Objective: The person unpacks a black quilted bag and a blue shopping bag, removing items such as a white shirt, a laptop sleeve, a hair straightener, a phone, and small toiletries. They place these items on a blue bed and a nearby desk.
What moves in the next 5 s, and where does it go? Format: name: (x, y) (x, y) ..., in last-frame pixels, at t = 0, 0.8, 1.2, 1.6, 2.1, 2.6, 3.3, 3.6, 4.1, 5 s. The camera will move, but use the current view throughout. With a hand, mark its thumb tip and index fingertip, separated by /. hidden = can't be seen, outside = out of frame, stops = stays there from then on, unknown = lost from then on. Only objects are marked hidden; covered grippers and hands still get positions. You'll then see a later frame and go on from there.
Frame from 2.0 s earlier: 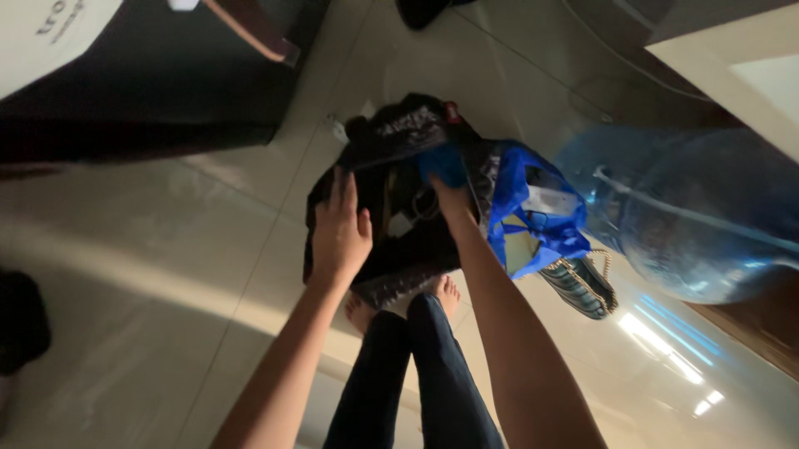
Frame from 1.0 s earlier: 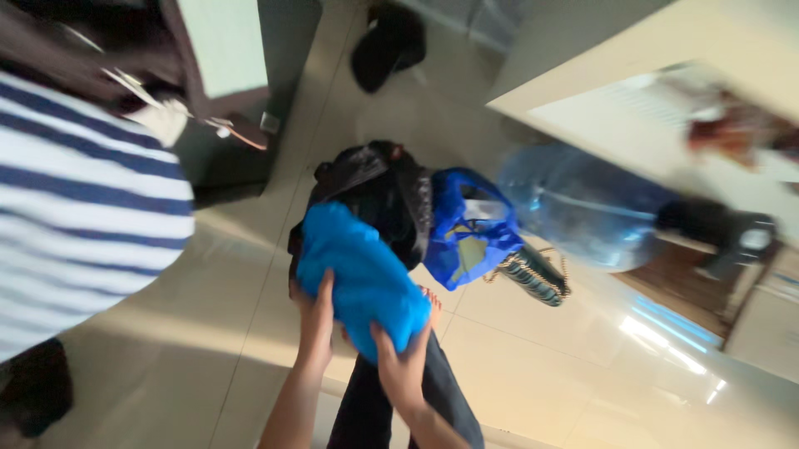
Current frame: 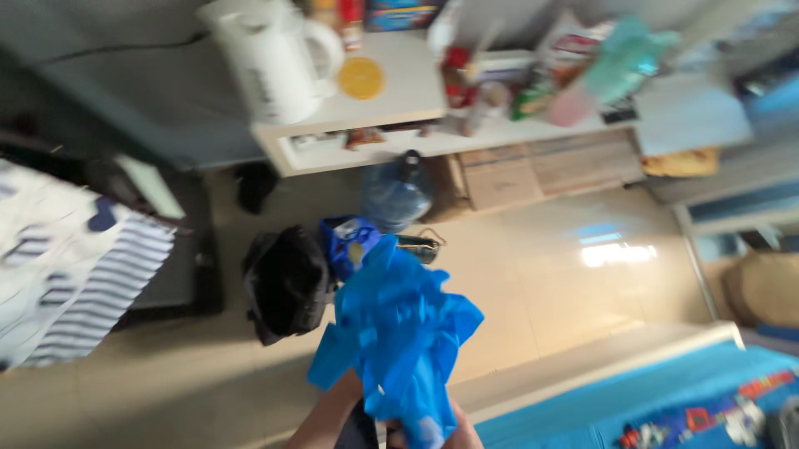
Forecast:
light blue Hypermart shopping bag: (397, 337) outside outside outside outside outside outside outside outside outside
left hand: (364, 309)/(390, 310) (689, 311)/(692, 338) (786, 308)/(765, 336) outside outside outside outside outside outside outside
right hand: (427, 378)/(412, 369) outside outside outside outside outside outside outside outside outside

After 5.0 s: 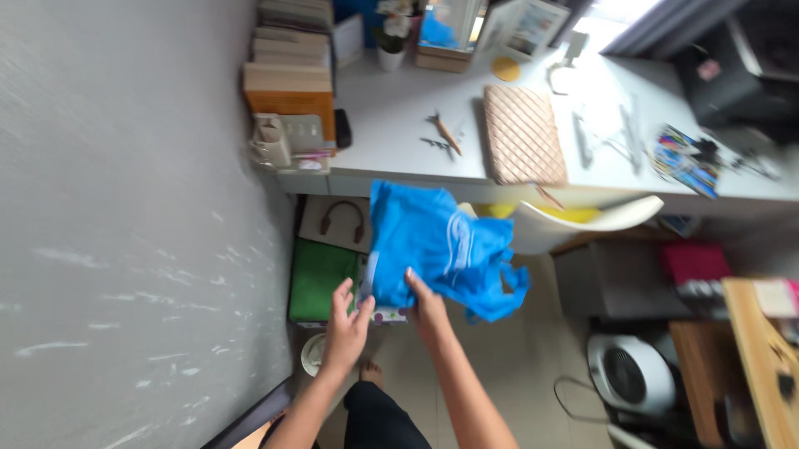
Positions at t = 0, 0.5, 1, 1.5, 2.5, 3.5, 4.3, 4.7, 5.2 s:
light blue Hypermart shopping bag: (439, 252) (423, 156) (421, 148) (421, 148) hidden hidden hidden hidden hidden
left hand: (369, 301)/(350, 281) (368, 298)/(359, 287) (352, 298)/(349, 290) (301, 375)/(299, 365) outside outside unknown
right hand: (409, 274)/(402, 269) (388, 175)/(390, 177) (368, 254)/(370, 257) (302, 399)/(290, 388) outside outside outside unknown

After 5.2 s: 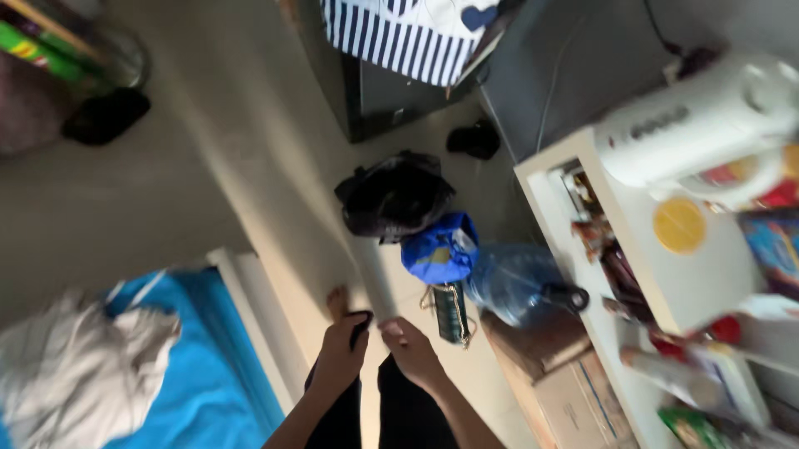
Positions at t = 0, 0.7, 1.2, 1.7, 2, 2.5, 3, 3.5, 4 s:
black quilted bag: (395, 196) (398, 190) (393, 207) (391, 222) (396, 217) (395, 222) (394, 224) (395, 215) (398, 193)
white charger with coiled cable: hidden (393, 215) (393, 215) (393, 215) (388, 219) (380, 225) (379, 224) (383, 217) (395, 213)
left hand: (368, 330)/(367, 315) (383, 225)/(380, 219) (376, 236)/(375, 230) (375, 232)/(368, 219) (385, 239)/(391, 230) (375, 229)/(368, 217) (381, 222)/(365, 213) (388, 220)/(381, 221) (393, 218)/(386, 209)
right hand: (386, 329)/(382, 322) (390, 225)/(390, 213) (393, 244)/(393, 244) (397, 238)/(399, 238) (386, 244)/(383, 244) (408, 212)/(419, 216) (404, 211)/(399, 212) (399, 199)/(394, 198) (422, 214)/(416, 206)

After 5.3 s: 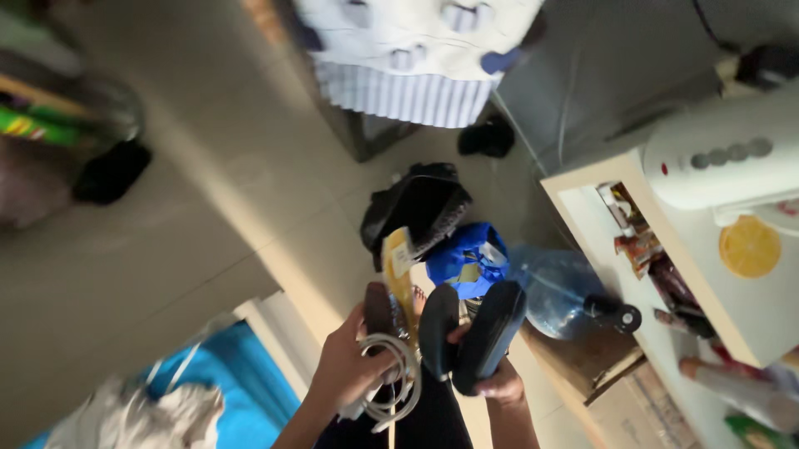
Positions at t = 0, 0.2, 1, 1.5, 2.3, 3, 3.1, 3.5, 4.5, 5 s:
white charger with coiled cable: (385, 380) (362, 426) outside outside outside outside outside outside outside outside
yellow spatula: (399, 274) (368, 308) outside outside outside outside outside outside outside outside
brown glasses case: (378, 314) (349, 354) outside outside outside outside outside outside outside outside
navy glasses case: (489, 337) (480, 345) outside outside outside outside outside outside outside outside
dark grey computer mouse: (438, 329) (423, 341) outside outside hidden hidden hidden outside outside outside
left hand: (398, 352)/(383, 305) (369, 401)/(347, 347) outside outside outside outside outside outside outside outside
right hand: (482, 391)/(455, 332) (474, 412)/(447, 343) outside/(278, 448) outside outside outside outside outside outside outside

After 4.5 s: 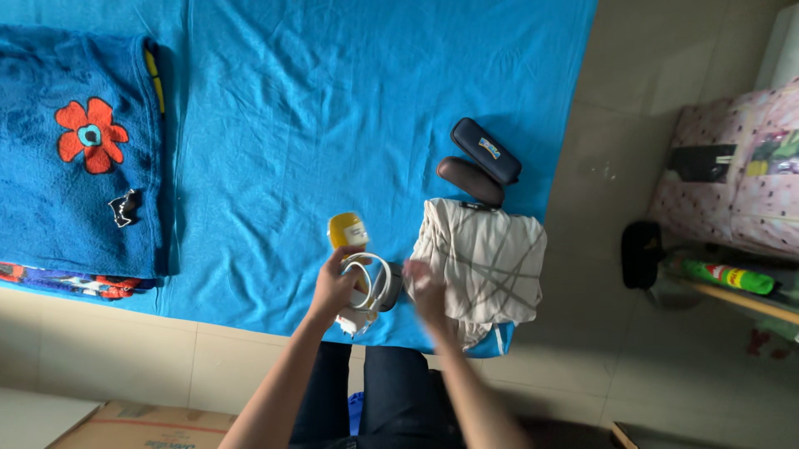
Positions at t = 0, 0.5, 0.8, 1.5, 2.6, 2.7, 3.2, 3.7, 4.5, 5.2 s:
white charger with coiled cable: (362, 289) (318, 326) (299, 334) (442, 434) outside outside outside outside outside outside
yellow spatula: (350, 239) (283, 293) (252, 311) (446, 446) outside outside outside outside outside hidden
dark grey computer mouse: (390, 286) (383, 288) (373, 316) outside outside outside outside outside outside outside
left hand: (357, 271)/(362, 253) (309, 302)/(310, 294) (287, 313)/(289, 307) (442, 438)/(464, 424) outside outside outside outside outside outside
right hand: (410, 271)/(406, 259) (371, 291)/(401, 266) (381, 315)/(378, 298) outside outside outside outside outside outside outside

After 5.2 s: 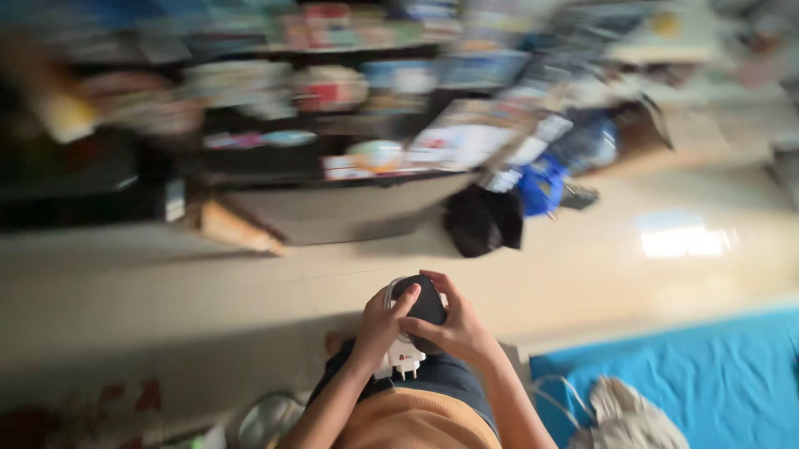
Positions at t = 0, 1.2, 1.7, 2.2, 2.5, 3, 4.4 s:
white charger with coiled cable: (401, 343) outside outside outside outside outside outside
dark grey computer mouse: (422, 312) outside outside outside outside outside outside
left hand: (412, 290)/(415, 288) outside/(793, 263) outside outside outside outside outside
right hand: (406, 324)/(424, 274) outside outside outside outside outside outside

